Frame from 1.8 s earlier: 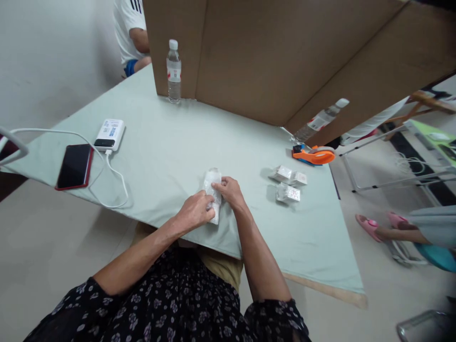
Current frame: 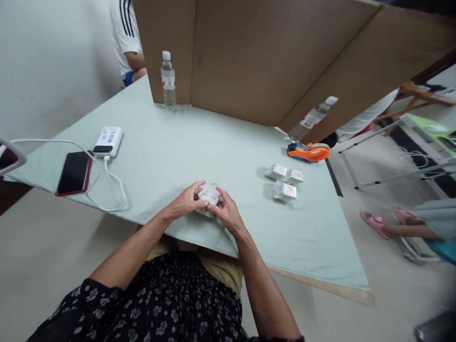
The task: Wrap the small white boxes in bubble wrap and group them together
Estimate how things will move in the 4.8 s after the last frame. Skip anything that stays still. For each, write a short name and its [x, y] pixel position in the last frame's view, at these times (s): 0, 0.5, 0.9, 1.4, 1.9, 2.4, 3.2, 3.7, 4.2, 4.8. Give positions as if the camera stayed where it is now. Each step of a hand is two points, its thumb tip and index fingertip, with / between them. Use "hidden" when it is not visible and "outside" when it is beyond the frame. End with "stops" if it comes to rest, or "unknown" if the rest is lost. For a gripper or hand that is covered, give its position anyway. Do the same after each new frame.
small white box with red print: [208, 199] [208, 206] [208, 204] [210, 200] [208, 201] [211, 201] [219, 202] [262, 187] stops
clear bubble wrap piece: [208, 197] [208, 202] [208, 202] [210, 198] [208, 199] [211, 201] [218, 202] [261, 186] stops
left hand: [208, 200]/[208, 183] [209, 201]/[205, 180] [209, 199]/[208, 182] [208, 192]/[209, 183] [205, 196]/[205, 184] [204, 196]/[205, 183] [193, 204]/[196, 191] [194, 207]/[197, 196] [195, 209]/[198, 197] [202, 211]/[207, 200]
right hand: [207, 203]/[214, 186] [213, 196]/[215, 187] [215, 186]/[215, 191] [214, 193]/[210, 194] [214, 196]/[209, 196] [221, 207]/[217, 196] [218, 211]/[224, 192] [260, 192]/[268, 178] [272, 198]/[282, 181] [259, 190]/[261, 181]

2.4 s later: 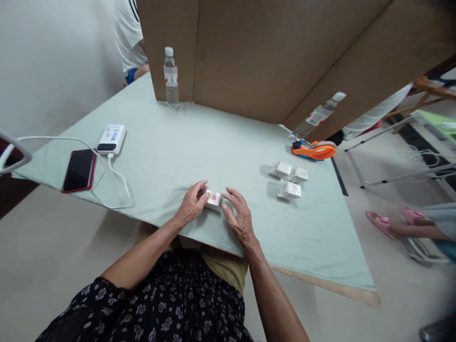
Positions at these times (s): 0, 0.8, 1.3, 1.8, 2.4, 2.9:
small white box with red print: [213, 199] [222, 200] [264, 185] [264, 185] [263, 184] [235, 177]
clear bubble wrap piece: [213, 199] [220, 200] [264, 185] [264, 185] [262, 184] [233, 177]
left hand: [206, 194]/[207, 182] [195, 203]/[198, 189] [196, 206]/[199, 194] [197, 207]/[200, 195] [204, 209]/[209, 198] [196, 218]/[200, 215]
right hand: [223, 206]/[220, 195] [220, 209]/[226, 191] [263, 191]/[271, 177] [274, 197]/[285, 179] [261, 188]/[263, 179] [234, 182]/[235, 171]

